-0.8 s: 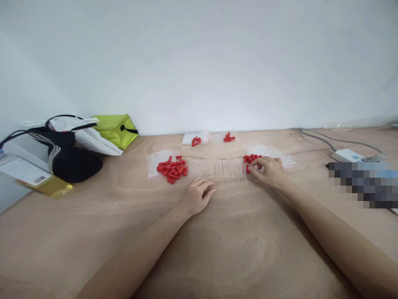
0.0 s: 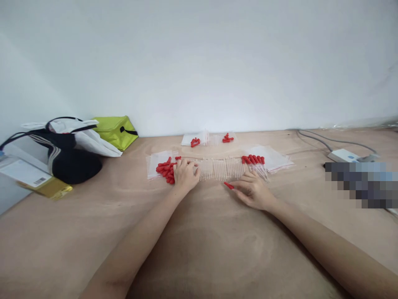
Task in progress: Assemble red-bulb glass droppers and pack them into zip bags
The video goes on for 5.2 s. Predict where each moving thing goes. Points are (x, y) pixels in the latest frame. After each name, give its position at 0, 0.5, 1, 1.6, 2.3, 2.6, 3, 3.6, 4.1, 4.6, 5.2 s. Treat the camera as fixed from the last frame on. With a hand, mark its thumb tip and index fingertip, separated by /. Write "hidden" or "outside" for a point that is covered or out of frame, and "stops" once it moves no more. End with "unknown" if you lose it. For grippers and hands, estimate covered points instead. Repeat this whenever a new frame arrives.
red rubber bulb: (229, 186) (224, 190) (224, 189) (225, 183) (226, 187) (226, 188) (225, 190) (229, 190) (229, 182) (249, 148) (264, 157)
glass dropper tube: hidden (198, 163) (203, 154) (213, 184) (215, 188) (215, 189) (214, 191) (216, 190) (217, 186) (253, 165) (268, 171)
left hand: (198, 169)/(197, 167) (204, 159)/(198, 155) (205, 149)/(203, 154) (210, 187)/(214, 185) (212, 190)/(217, 187) (213, 191)/(218, 190) (214, 192)/(219, 190) (213, 190)/(212, 193) (213, 189)/(214, 190) (215, 192)/(217, 188) (215, 191)/(216, 192)
right hand: (236, 191)/(230, 188) (223, 196)/(228, 192) (226, 191)/(229, 193) (227, 185)/(220, 182) (224, 189)/(220, 188) (225, 192)/(220, 190) (222, 193)/(220, 192) (225, 193)/(223, 192) (225, 187)/(224, 177) (242, 155)/(240, 150) (258, 157)/(260, 156)

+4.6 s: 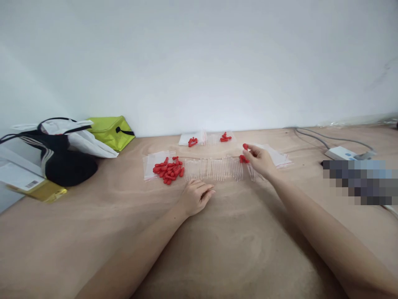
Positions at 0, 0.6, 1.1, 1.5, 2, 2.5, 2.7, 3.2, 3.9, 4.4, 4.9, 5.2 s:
red rubber bulb: (247, 148) (262, 156) hidden hidden hidden hidden hidden hidden hidden hidden hidden hidden
glass dropper tube: (251, 164) (266, 170) hidden hidden hidden hidden hidden hidden hidden hidden hidden hidden
red rubber bulb: hidden hidden hidden hidden hidden (208, 186) (208, 185) (208, 184) (211, 191) (211, 193) (210, 190) (228, 158)
glass dropper tube: hidden hidden hidden hidden hidden (240, 168) (226, 179) (219, 184) (221, 189) (222, 192) (220, 190) (239, 166)
left hand: (213, 192)/(214, 189) (213, 192)/(214, 192) (209, 189)/(209, 191) (181, 171)/(177, 170) (178, 170)/(174, 172) (207, 186)/(210, 184) (206, 185)/(212, 185) (207, 185)/(212, 186) (213, 192)/(216, 194) (214, 195)/(216, 196) (212, 192)/(215, 191) (199, 181)/(198, 173)
right hand: (240, 154)/(237, 150) (256, 156)/(258, 155) (237, 166)/(240, 169) (242, 169)/(242, 170) (243, 169)/(244, 169) (241, 166)/(241, 167) (235, 181)/(231, 180) (230, 187)/(220, 185) (230, 188)/(221, 188) (225, 192)/(222, 196) (220, 191)/(219, 194) (240, 167)/(238, 169)

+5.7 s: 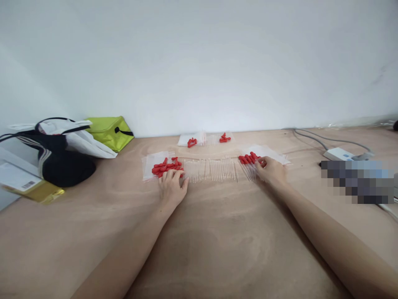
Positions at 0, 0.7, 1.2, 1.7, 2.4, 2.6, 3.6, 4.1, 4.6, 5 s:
red rubber bulb: hidden hidden (191, 172) (204, 191) (206, 187) (208, 190) (208, 195) (206, 191) (237, 159) (237, 159)
glass dropper tube: hidden hidden (240, 168) (222, 184) (219, 187) (220, 189) (220, 193) (220, 192) (243, 169) hidden
left hand: (187, 179)/(184, 175) (182, 175)/(177, 172) (189, 176)/(187, 175) (207, 192)/(208, 191) (208, 188)/(210, 188) (209, 190)/(213, 191) (212, 196)/(212, 197) (209, 192)/(209, 187) (204, 189)/(204, 181) (203, 187)/(203, 182)
right hand: (257, 163)/(258, 163) (243, 169)/(245, 172) (242, 169)/(243, 171) (229, 187)/(222, 187) (225, 190)/(220, 191) (226, 190)/(220, 192) (221, 193)/(220, 198) (221, 191)/(222, 194) (244, 167)/(243, 166) (242, 166)/(241, 167)

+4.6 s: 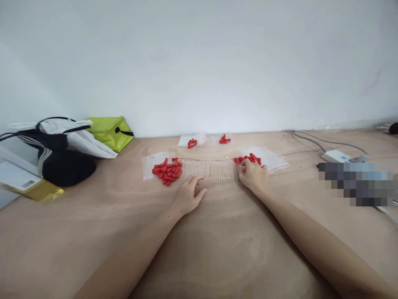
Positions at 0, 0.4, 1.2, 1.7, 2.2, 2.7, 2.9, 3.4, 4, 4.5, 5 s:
red rubber bulb: hidden hidden hidden (207, 185) (206, 185) (208, 190) (209, 192) (207, 195) (207, 190) (242, 160) hidden
glass dropper tube: hidden hidden (234, 170) (224, 185) (221, 185) (220, 189) (220, 190) (220, 193) (218, 190) (248, 170) hidden
left hand: (204, 190)/(204, 181) (203, 188)/(203, 183) (177, 169)/(174, 172) (206, 188)/(210, 185) (207, 189)/(208, 187) (211, 192)/(215, 191) (212, 194)/(215, 194) (213, 196)/(213, 196) (211, 191)/(213, 188) (207, 190)/(210, 183) (198, 180)/(197, 179)
right hand: (244, 168)/(243, 167) (241, 167)/(241, 168) (237, 169)/(240, 174) (229, 184)/(229, 186) (225, 187)/(221, 186) (224, 189)/(220, 190) (226, 189)/(219, 190) (222, 192)/(220, 195) (218, 190)/(217, 192) (243, 165)/(245, 163) (238, 166)/(240, 167)

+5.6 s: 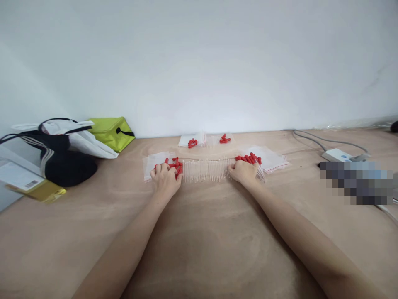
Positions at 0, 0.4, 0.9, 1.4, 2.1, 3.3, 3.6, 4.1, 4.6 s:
red rubber bulb: hidden (199, 175) (210, 192) (208, 187) (211, 193) (208, 196) (207, 192) (233, 158) (234, 160)
glass dropper tube: hidden (229, 167) (229, 180) (222, 186) (222, 191) (220, 195) (219, 191) (239, 169) hidden
left hand: (181, 174)/(176, 176) (196, 177)/(194, 177) (212, 196)/(214, 189) (209, 189)/(210, 188) (213, 194)/(215, 196) (213, 197)/(214, 197) (211, 194)/(212, 194) (206, 189)/(208, 179) (206, 187)/(206, 184)
right hand: (232, 166)/(235, 172) (232, 166)/(234, 172) (232, 183)/(229, 182) (227, 189)/(223, 190) (227, 189)/(222, 192) (219, 193)/(217, 198) (218, 192)/(216, 194) (238, 167)/(238, 165) (238, 167)/(237, 167)

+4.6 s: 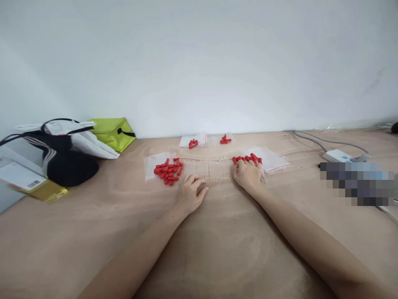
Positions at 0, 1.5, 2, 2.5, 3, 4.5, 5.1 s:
red rubber bulb: hidden (204, 180) (208, 186) (210, 188) (208, 190) (209, 190) (237, 160)
glass dropper tube: hidden (230, 179) (219, 184) (221, 187) (221, 189) (220, 190) (244, 170)
left hand: (206, 187)/(207, 184) (204, 182)/(207, 178) (211, 187)/(209, 181) (211, 188)/(215, 188) (213, 191)/(213, 193) (214, 191)/(210, 186) (210, 191)/(210, 189)
right hand: (238, 168)/(238, 168) (233, 183)/(230, 178) (227, 189)/(222, 188) (227, 190)/(221, 189) (231, 189)/(220, 189) (221, 189)/(220, 191) (237, 163)/(240, 166)

